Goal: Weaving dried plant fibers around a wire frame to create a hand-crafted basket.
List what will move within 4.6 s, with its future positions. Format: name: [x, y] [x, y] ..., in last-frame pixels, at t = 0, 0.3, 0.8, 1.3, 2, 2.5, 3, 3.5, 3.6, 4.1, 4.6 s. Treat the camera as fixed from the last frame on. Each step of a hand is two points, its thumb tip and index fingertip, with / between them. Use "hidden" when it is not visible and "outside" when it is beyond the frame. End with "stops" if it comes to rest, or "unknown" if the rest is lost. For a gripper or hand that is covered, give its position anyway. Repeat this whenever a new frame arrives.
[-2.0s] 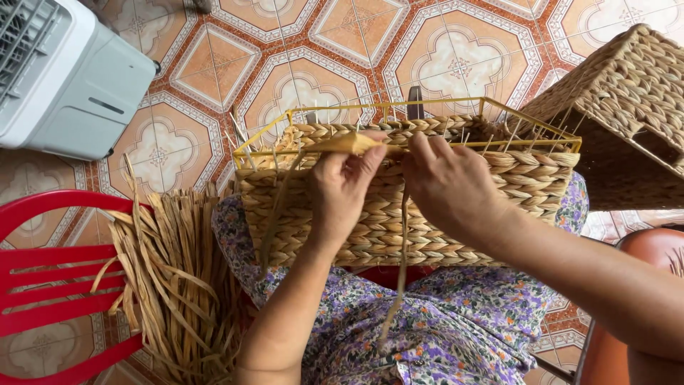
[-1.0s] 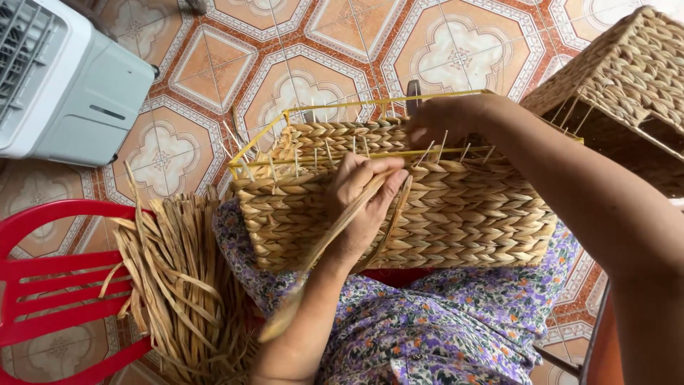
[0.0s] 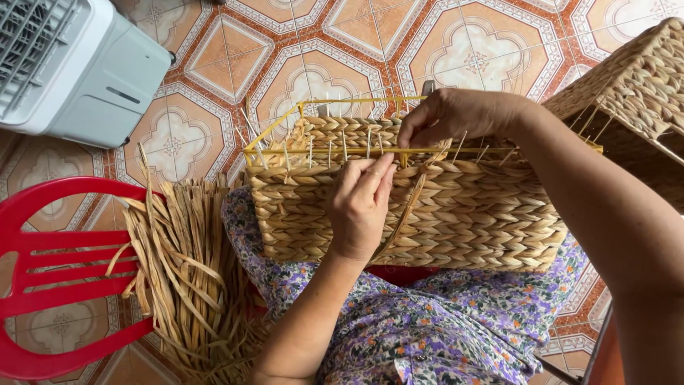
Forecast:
woven basket with yellow wire frame: [411, 195] [412, 194] [415, 193] [423, 194] [425, 185] [431, 191] [426, 193] [422, 196] [430, 193] [435, 195] [430, 199]
wide golden fiber strand: [404, 158] [402, 162] [289, 264] [270, 212] [317, 212] [317, 212] [317, 212] [317, 212] [317, 212] [317, 212] [220, 272]
short thin fiber strand: [406, 216] [406, 216] [406, 216] [406, 216] [406, 216] [406, 216] [406, 194] [305, 133] [327, 121] [355, 172] [268, 190]
left hand: [393, 169]/[390, 156] [396, 163]/[386, 166] [98, 368]/outside [89, 259]/[107, 266] [305, 236]/[278, 194] [310, 266]/[301, 253] [402, 205]/[399, 197] [394, 189]/[385, 178] [391, 147]/[394, 140] [371, 174]/[363, 165] [349, 198]/[360, 165]
right hand: [412, 147]/[399, 149] [401, 151]/[391, 151] [421, 138]/[417, 137] [433, 172]/[449, 115] [583, 174]/[583, 155] [597, 172]/[596, 158] [570, 162]/[569, 147] [413, 156]/[416, 148] [424, 156]/[427, 147] [414, 160]/[412, 153] [448, 141]/[439, 136]

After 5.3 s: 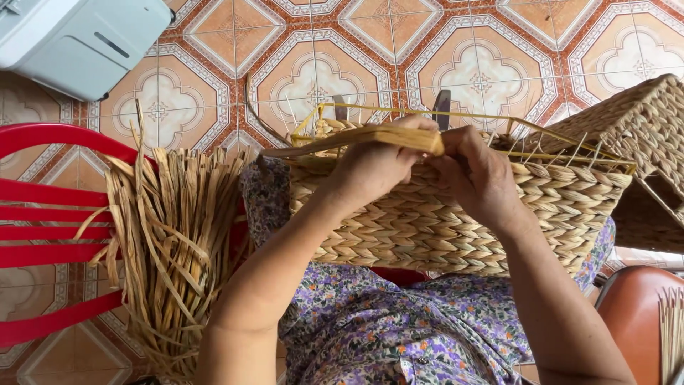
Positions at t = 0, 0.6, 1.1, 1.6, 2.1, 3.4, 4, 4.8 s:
woven basket with yellow wire frame: [454, 198] [460, 198] [456, 200] [457, 198] [416, 205] [418, 193] [429, 192] [470, 201]
wide golden fiber strand: [358, 135] [375, 163] [373, 174] [283, 222] [276, 233] [345, 207] stops
short thin fiber strand: hidden hidden [373, 143] [410, 144] [395, 164] hidden hidden hidden
long narrow brown fiber strand: hidden hidden hidden hidden hidden [71, 200] [159, 172] [337, 224]
left hand: [429, 146]/[436, 136] [368, 166]/[353, 164] [319, 147]/[356, 173] [417, 153]/[410, 139] [387, 178]/[368, 145] [90, 217]/[106, 212] [166, 182]/[161, 186] [297, 254]/[302, 248]
right hand: [439, 159]/[443, 146] [432, 150]/[434, 143] [413, 161]/[413, 153] [431, 154]/[431, 145] [418, 161]/[416, 153] [488, 182]/[486, 187] [485, 180]/[484, 180] [404, 175]/[393, 163]

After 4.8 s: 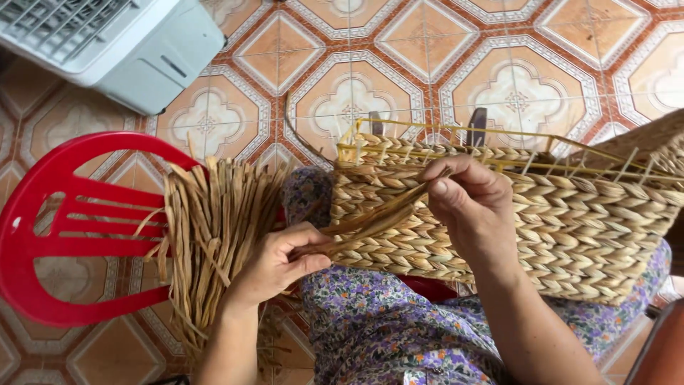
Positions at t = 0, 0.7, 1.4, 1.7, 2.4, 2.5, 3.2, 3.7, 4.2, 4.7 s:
wide golden fiber strand: [369, 217] [369, 217] [369, 217] [369, 217] [434, 198] [433, 200] [431, 184] [386, 178] [376, 134] [382, 210]
long narrow brown fiber strand: [369, 231] [380, 254] [295, 221] [286, 214] [294, 205] [296, 202] [289, 217] [253, 198] [282, 231] [277, 237]
left hand: [328, 259]/[333, 253] [354, 247]/[361, 238] [218, 203]/[206, 173] [406, 239]/[408, 194] [446, 178]/[441, 170] [446, 182]/[441, 174] [436, 199]/[428, 164] [381, 194]/[382, 179] [428, 165]/[432, 160] [373, 172]/[366, 169]
right hand: [439, 186]/[428, 174] [442, 215]/[434, 190] [462, 198]/[463, 192] [410, 228]/[408, 216] [473, 195]/[481, 195] [470, 200]/[478, 199] [459, 154]/[461, 151] [430, 187]/[432, 158] [448, 166]/[455, 156] [428, 179]/[426, 172]

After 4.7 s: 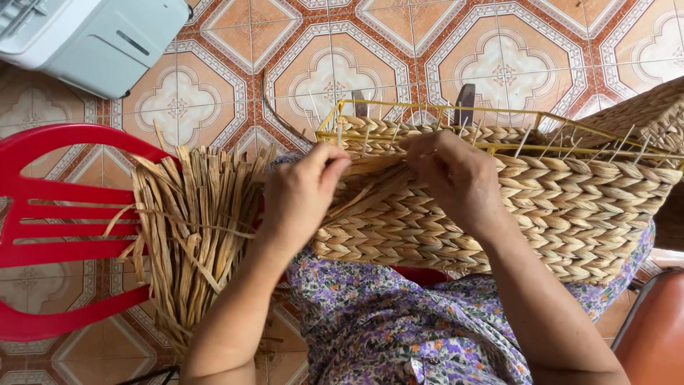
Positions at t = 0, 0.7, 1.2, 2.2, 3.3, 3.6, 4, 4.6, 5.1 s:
woven basket with yellow wire frame: [489, 201] [483, 201] [477, 199] [481, 199] [472, 199] [467, 199] [470, 200] stops
wide golden fiber strand: [361, 199] [372, 178] [354, 144] [368, 176] [299, 95] [316, 154] [338, 160] [325, 163] [303, 111]
long narrow brown fiber strand: [251, 234] [239, 186] [293, 142] [256, 168] [246, 224] [235, 234] [236, 239] [225, 167] [250, 133]
left hand: [349, 160]/[342, 158] [366, 165]/[369, 160] [398, 148]/[404, 135] [352, 180]/[344, 169] [370, 152]/[372, 142] [339, 165]/[329, 140] [349, 180]/[318, 150] [333, 162]/[326, 144] [355, 145]/[352, 137]
right hand: [407, 165]/[404, 158] [387, 174]/[385, 158] [414, 157]/[412, 142] [432, 132]/[429, 132] [390, 149]/[390, 140] [373, 152]/[359, 147] [375, 143]/[380, 128] [350, 167]/[347, 147] [371, 144]/[373, 135]

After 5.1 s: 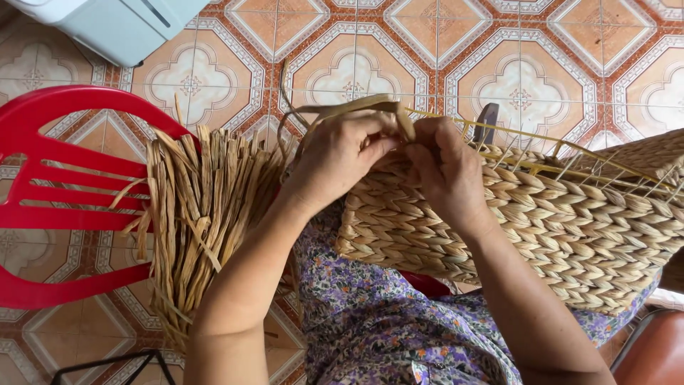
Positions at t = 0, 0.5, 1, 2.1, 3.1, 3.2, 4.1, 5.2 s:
woven basket with yellow wire frame: [509, 214] [513, 217] [510, 215] [510, 215] [510, 218] [507, 218] [504, 212] [524, 215]
wide golden fiber strand: [353, 106] [365, 149] [378, 172] [356, 106] [291, 107] [310, 75] [411, 164] [417, 132]
long narrow brown fiber strand: [291, 120] [283, 157] [289, 153] [278, 173] [323, 158] [341, 153] stops
left hand: [392, 146]/[389, 139] [366, 149]/[358, 130] [362, 185]/[352, 166] [373, 160]/[367, 141] [289, 136]/[295, 129] [333, 140]/[338, 131] [347, 137]/[352, 142] [335, 131]/[346, 128]
right hand: [410, 147]/[414, 139] [389, 157]/[385, 144] [412, 138]/[419, 129] [384, 141]/[392, 128] [389, 170]/[378, 136] [388, 164]/[378, 137] [466, 172]/[458, 163] [484, 199]/[476, 198]

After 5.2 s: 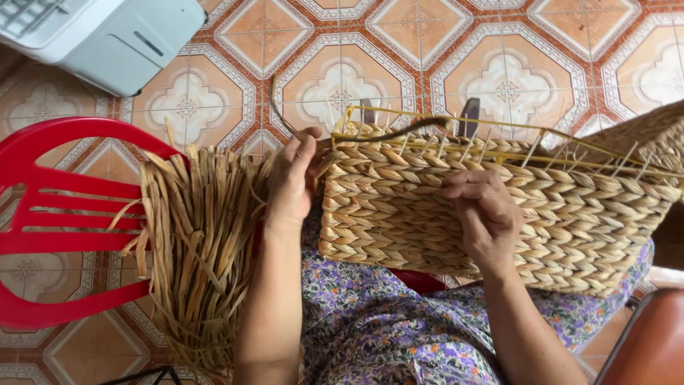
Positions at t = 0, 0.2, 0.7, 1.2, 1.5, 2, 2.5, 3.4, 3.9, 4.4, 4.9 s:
woven basket with yellow wire frame: [492, 205] [494, 204] [489, 204] [474, 207] [473, 212] [465, 211] [481, 203] [432, 216] [451, 209] [468, 205] [453, 204]
wide golden fiber strand: [390, 134] [348, 137] [305, 136] [264, 136] [279, 143] [323, 157] [365, 193] [471, 284] [480, 282] [483, 288] [448, 296]
long narrow brown fiber strand: [323, 163] [319, 163] [310, 175] [310, 175] [310, 175] [332, 166] [361, 180] [428, 212] [450, 221] [501, 222] [479, 291]
left hand: [310, 140]/[322, 136] [302, 132]/[313, 136] [277, 137]/[285, 141] [234, 135]/[244, 132] [263, 158]/[264, 164] [319, 173]/[313, 166] [334, 145]/[328, 150] [321, 215]/[314, 205] [433, 274]/[421, 233] [494, 239]/[504, 234] [548, 245]/[565, 211]
right hand: [460, 193]/[451, 193] [456, 195]/[447, 195] [448, 197]/[440, 199] [450, 195]/[439, 191] [362, 140]/[357, 120] [333, 142]/[324, 127] [320, 145]/[332, 136] [617, 215]/[612, 201] [603, 228]/[595, 221] [603, 247]/[616, 223] [589, 236]/[603, 230]

